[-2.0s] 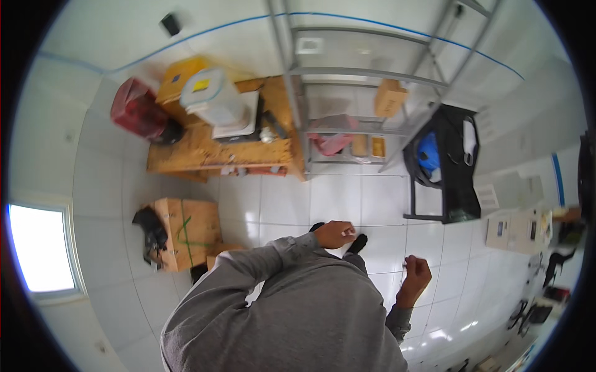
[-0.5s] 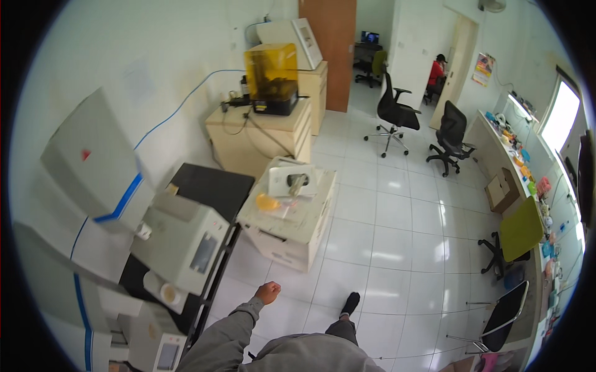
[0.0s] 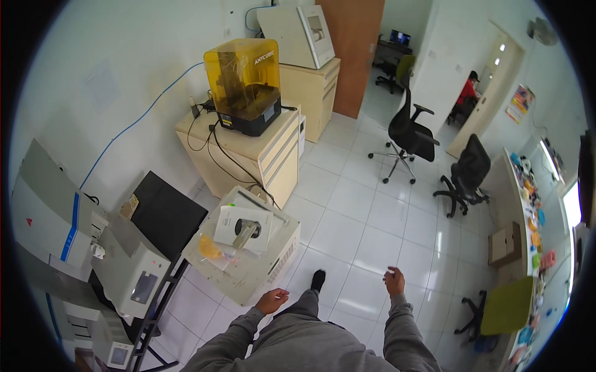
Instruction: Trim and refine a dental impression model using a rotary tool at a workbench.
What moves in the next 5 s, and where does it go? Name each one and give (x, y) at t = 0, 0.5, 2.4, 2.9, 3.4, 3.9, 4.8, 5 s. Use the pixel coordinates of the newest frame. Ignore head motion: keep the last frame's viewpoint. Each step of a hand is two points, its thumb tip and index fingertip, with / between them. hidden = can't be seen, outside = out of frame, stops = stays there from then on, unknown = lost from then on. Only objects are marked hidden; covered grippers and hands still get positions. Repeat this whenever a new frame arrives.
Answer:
white paper tissue: hidden hidden (301, 102) (310, 115) (337, 137) (365, 144) (412, 207) (416, 226)
left hand: (287, 296)/(287, 292) (316, 205)/(314, 204) (316, 111)/(311, 110) (325, 114)/(319, 112) (336, 142)/(334, 140) (368, 149)/(370, 151) (413, 213)/(407, 208) (418, 229)/(409, 229)
right hand: (385, 275)/(385, 271) (391, 281)/(392, 282) (317, 83)/(309, 83) (314, 96)/(317, 101) (345, 136)/(343, 137) (379, 142)/(378, 146) (420, 205)/(415, 203) (426, 214)/(423, 213)

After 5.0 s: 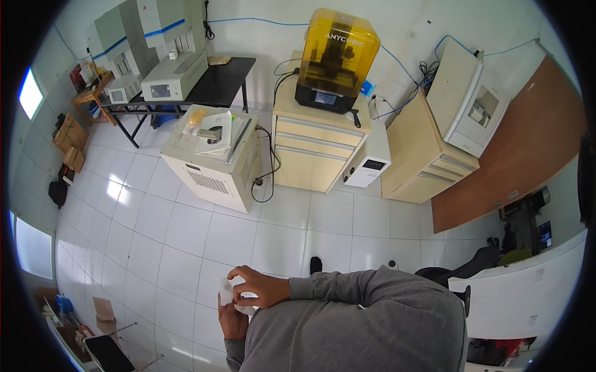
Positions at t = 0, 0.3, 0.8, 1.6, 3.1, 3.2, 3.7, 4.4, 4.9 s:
white paper tissue: (229, 292) (232, 271) (253, 254) hidden (150, 286) (139, 287) hidden hidden (55, 298)
left hand: (232, 299)/(232, 288) (223, 284)/(229, 273) (247, 261)/(254, 263) (273, 225)/(271, 221) (148, 285)/(151, 285) (140, 286)/(143, 289) (105, 300)/(109, 295) (107, 347)/(98, 348) (123, 351)/(114, 345)
right hand: (242, 305)/(244, 301) (235, 286)/(234, 286) (246, 259)/(254, 269) (269, 198)/(273, 219) (150, 282)/(140, 283) (140, 286)/(129, 287) (92, 284)/(90, 285) (58, 281)/(56, 277) (56, 300)/(56, 301)

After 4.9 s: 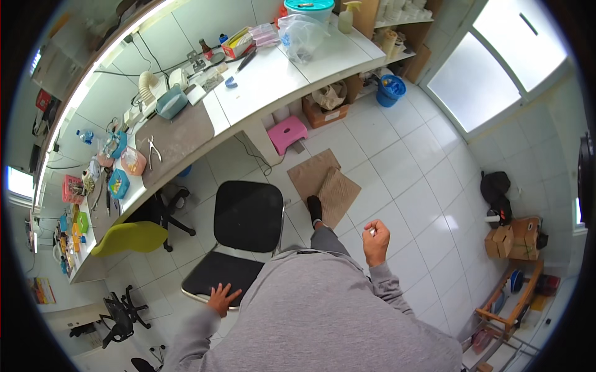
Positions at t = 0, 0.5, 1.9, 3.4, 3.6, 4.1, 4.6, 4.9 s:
dark rotary handpiece with coiled cord: (246, 60) (246, 60) (246, 60) (246, 60) (247, 66) (235, 66) (232, 74) (233, 76)
left hand: (226, 307)/(242, 290) (238, 317)/(240, 294) (208, 204)/(209, 202) (238, 94)/(237, 86) (237, 95)/(235, 90) (233, 93)/(226, 80) stops
right hand: (367, 232)/(368, 230) (351, 156)/(341, 152) (274, 182)/(280, 187) (264, 70)/(262, 60) (259, 67)/(251, 60) (246, 70)/(243, 66) (238, 80)/(247, 77) (240, 83)/(247, 79)

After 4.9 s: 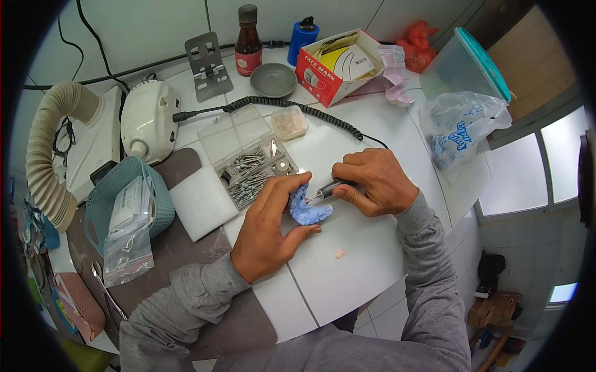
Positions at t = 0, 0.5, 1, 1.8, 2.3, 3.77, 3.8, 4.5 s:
dark rotary handpiece with coiled cord: (334, 187) (332, 190) (332, 190) (352, 172) (350, 159) (347, 156) stops
right hand: (333, 193)/(346, 181) (331, 196)/(343, 181) (331, 196)/(343, 182) (341, 172)/(355, 166) (334, 155)/(344, 152) (332, 155)/(342, 149) stops

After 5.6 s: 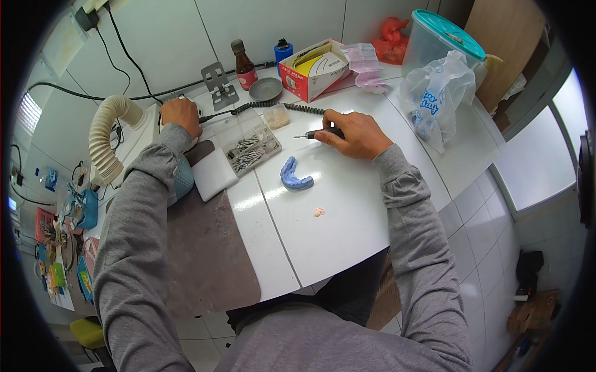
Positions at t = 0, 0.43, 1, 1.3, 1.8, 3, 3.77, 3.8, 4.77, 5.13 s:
blue dental model: (292, 178) (292, 178) (292, 178) (292, 178) (301, 184) (304, 188) stops
dark rotary handpiece with coiled cord: (322, 134) (321, 132) (323, 125) (322, 125) (317, 131) (317, 100) stops
right hand: (315, 136)/(331, 130) (313, 136)/(329, 128) (320, 134)/(328, 118) (318, 135)/(327, 118) (322, 120)/(323, 114) (284, 131)/(273, 136) stops

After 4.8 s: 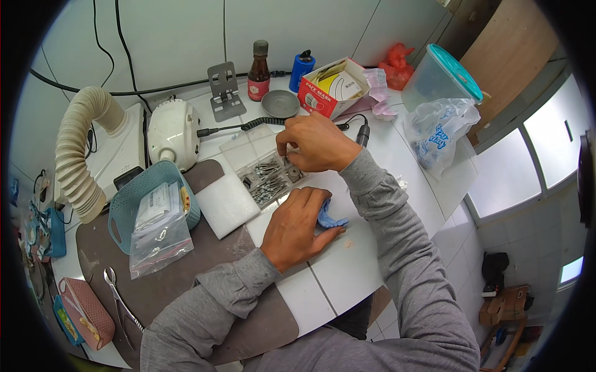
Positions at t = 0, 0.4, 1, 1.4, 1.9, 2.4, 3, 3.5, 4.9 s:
blue dental model: (328, 218) (329, 219) (327, 218) (325, 213) (323, 209) (319, 216) stops
small metal bur: hidden hidden (286, 160) (298, 113) (367, 218) (356, 223) (348, 223) (348, 218) (383, 213)
left hand: (338, 228)/(326, 198) (338, 227)/(326, 197) (338, 228)/(325, 197) (335, 230)/(328, 181) (329, 225)/(326, 182) (326, 232)/(331, 193) (332, 230)/(326, 194) (330, 228)/(324, 195) (336, 231)/(327, 192)
right hand: (295, 151)/(289, 153) (296, 155)/(287, 155) (294, 155)/(287, 154) (305, 120)/(304, 113) (368, 220)/(371, 214) (360, 224)/(363, 220) (355, 224)/(356, 218) (354, 223)/(355, 216) (380, 217)/(384, 213)

